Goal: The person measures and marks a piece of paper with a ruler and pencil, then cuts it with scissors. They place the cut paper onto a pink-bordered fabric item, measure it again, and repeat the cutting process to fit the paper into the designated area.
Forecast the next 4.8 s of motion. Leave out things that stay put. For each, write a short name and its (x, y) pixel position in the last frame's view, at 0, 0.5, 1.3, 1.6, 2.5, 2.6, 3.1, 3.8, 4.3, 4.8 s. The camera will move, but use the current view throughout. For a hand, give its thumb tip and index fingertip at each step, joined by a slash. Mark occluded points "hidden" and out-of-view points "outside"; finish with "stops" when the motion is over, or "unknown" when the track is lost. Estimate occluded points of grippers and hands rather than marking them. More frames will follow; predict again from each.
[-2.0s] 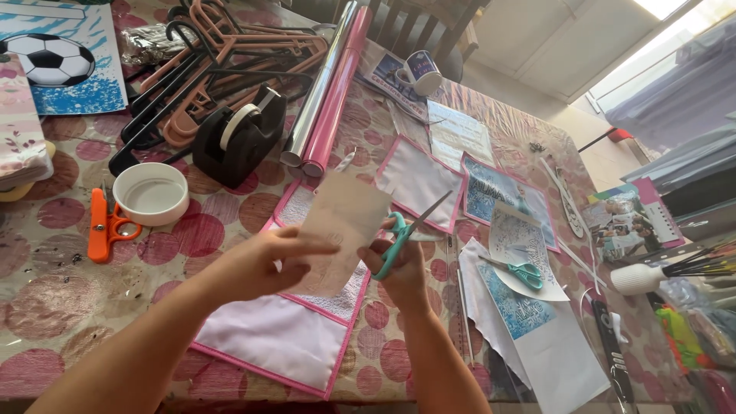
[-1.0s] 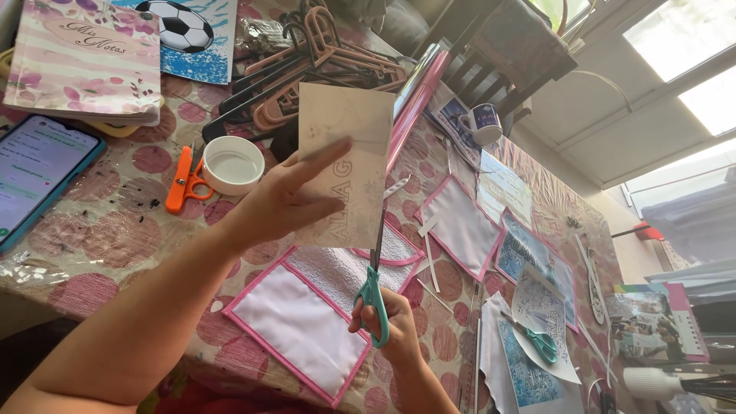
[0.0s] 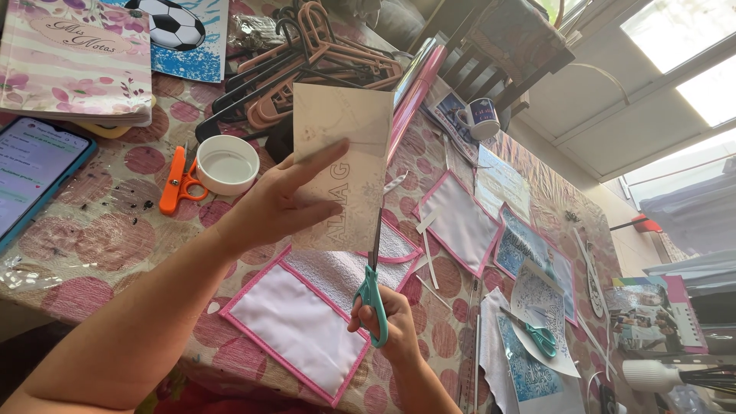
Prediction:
printed paper sheet: (340, 168) (341, 169) (341, 171) (351, 186) (360, 206) (360, 205) (368, 222) (372, 232) (380, 253) (383, 263)
teal scissors: (371, 279) (372, 280) (371, 282) (375, 284) (380, 292) (380, 292) (387, 290) (392, 292) (401, 293) (408, 292)
left hand: (336, 209)/(344, 148) (337, 208)/(345, 150) (337, 214)/(345, 152) (344, 227)/(356, 166) (349, 243)/(363, 183) (350, 243)/(365, 183) (354, 258)/(373, 202) (356, 268)/(378, 211) (361, 286)/(386, 232) (363, 293)/(393, 244)
right hand: (361, 310)/(353, 312) (361, 311)/(352, 312) (351, 307)/(358, 320) (354, 304)/(358, 318) (356, 298)/(362, 319) (357, 297)/(362, 318) (363, 297)/(364, 309) (365, 301)/(371, 306) (374, 300)/(382, 307) (376, 291)/(383, 304)

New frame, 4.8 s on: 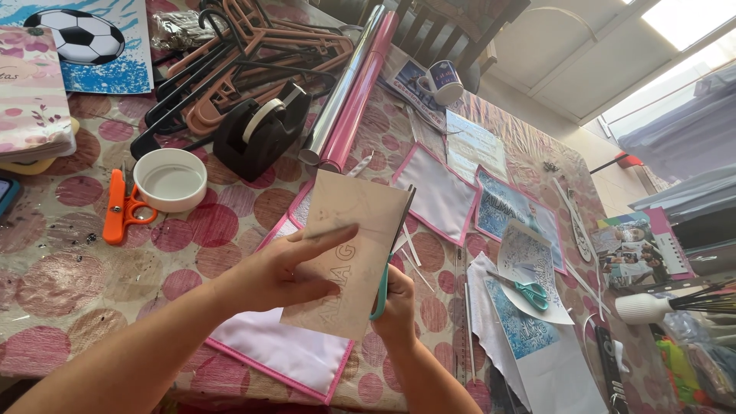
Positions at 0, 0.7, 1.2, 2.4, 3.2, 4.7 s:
printed paper sheet: (346, 254) (252, 199) (253, 320) (327, 375) (322, 342) (322, 338)
teal scissors: (384, 276) (438, 239) stops
pink-bordered fabric pouch with flap: (292, 336) (292, 336) (340, 295) (332, 275) stops
left hand: (332, 288)/(352, 232) (265, 241)/(241, 166) (251, 351)/(237, 288) (257, 393)/(285, 361) (284, 366)/(292, 348) (286, 363)/(296, 338)
right hand: (351, 281)/(361, 293) (441, 250)/(452, 251) (378, 267)/(389, 248) (376, 369)/(383, 356) (365, 353)/(377, 334) (371, 351)/(379, 338)

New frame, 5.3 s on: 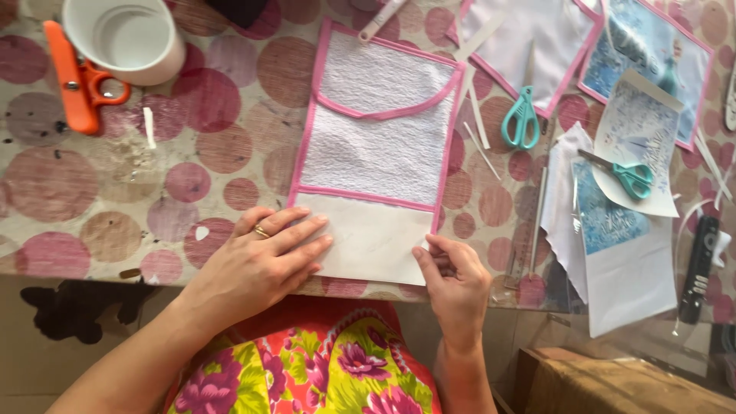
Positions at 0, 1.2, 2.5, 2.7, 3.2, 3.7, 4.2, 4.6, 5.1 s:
left hand: (318, 267)/(330, 241) (322, 276)/(331, 240) (311, 265)/(329, 239) (297, 263)/(322, 234) (297, 257)/(316, 239) (296, 257)/(315, 241) (301, 257)/(314, 241) (332, 265)/(365, 259) (333, 257)/(360, 256)
right hand: (418, 252)/(428, 237) (418, 249)/(427, 237) (418, 260)/(420, 241) (417, 270)/(419, 241) (415, 280)/(418, 241) (415, 281)/(418, 241) (415, 281)/(419, 242) (417, 281)/(422, 240) (508, 267)/(533, 260)

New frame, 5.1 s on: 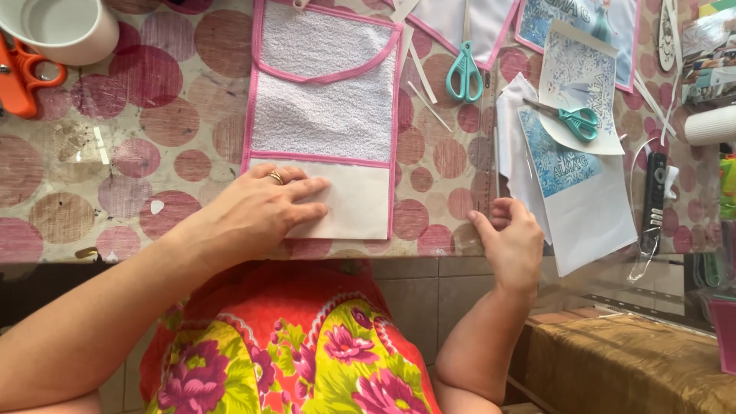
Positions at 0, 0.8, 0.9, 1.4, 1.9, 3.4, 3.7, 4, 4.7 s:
clear plastic ruler: (485, 170) (514, 215) (582, 229) (453, 339) (339, 259) (338, 221) stops
silver pencil: (497, 164) (497, 164) (497, 164) (497, 164) (497, 164) (513, 244) (454, 252) (452, 253) (458, 251)
left hand: (296, 217)/(322, 214) (286, 213)/(323, 216) (283, 206)/(324, 216) (282, 202)/(326, 215) (291, 201)/(322, 217) (297, 218)/(322, 217) stops
right hand: (471, 215)/(495, 206) (553, 305)/(555, 299) (634, 343)/(631, 339) (570, 299)/(566, 297) (421, 300)/(419, 266) (478, 209)/(478, 204) (415, 232)/(427, 213) stops

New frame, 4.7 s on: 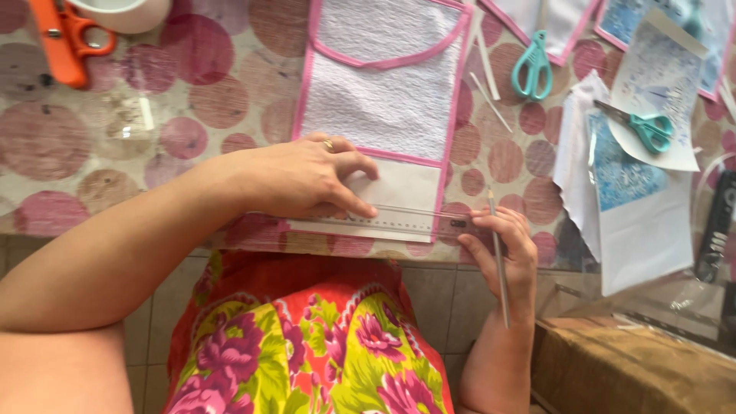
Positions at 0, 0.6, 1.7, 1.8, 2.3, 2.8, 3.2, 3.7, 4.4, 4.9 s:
silver pencil: (499, 258) (499, 258) (498, 257) (499, 258) (499, 257) (500, 256) (495, 271) (468, 271) (475, 253) (471, 270)
right hand: (459, 237)/(476, 221) (459, 237)/(477, 221) (458, 237)/(477, 221) (458, 238)/(476, 222) (457, 238)/(475, 222) (458, 238)/(476, 222) (458, 236)/(476, 227) (436, 242)/(445, 239) (433, 229)/(447, 224) (441, 243)/(447, 239)

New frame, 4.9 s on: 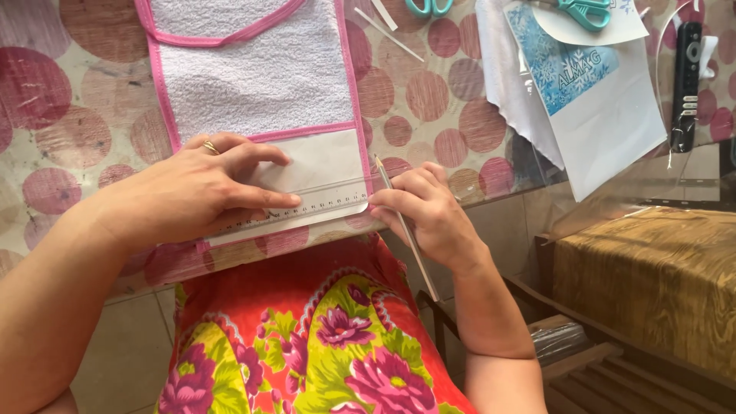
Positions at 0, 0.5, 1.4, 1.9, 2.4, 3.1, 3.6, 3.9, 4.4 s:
clear plastic ruler: (313, 202) (312, 201) (322, 199) (324, 200) (325, 200) (332, 198) (335, 189) (364, 149) (422, 68)
silver pencil: (406, 228) (479, 232) (461, 231) (466, 224) (429, 240) (317, 315) (427, 98) (437, 106) (437, 106)
left hand: (253, 209)/(297, 211) (257, 216)/(294, 210) (261, 217)/(286, 209) (262, 218)/(288, 208) (263, 220)/(291, 209) (265, 216)/(292, 209) (259, 190)/(273, 157) (278, 195)/(270, 149) (283, 209)/(276, 142)
right hand: (373, 208)/(375, 202) (410, 201)/(389, 191) (377, 212)/(369, 209) (379, 210)/(371, 209) (336, 225)/(331, 222) (229, 289)/(225, 278) (414, 167)/(417, 138) (424, 202)/(416, 191) (507, 139)/(513, 110)

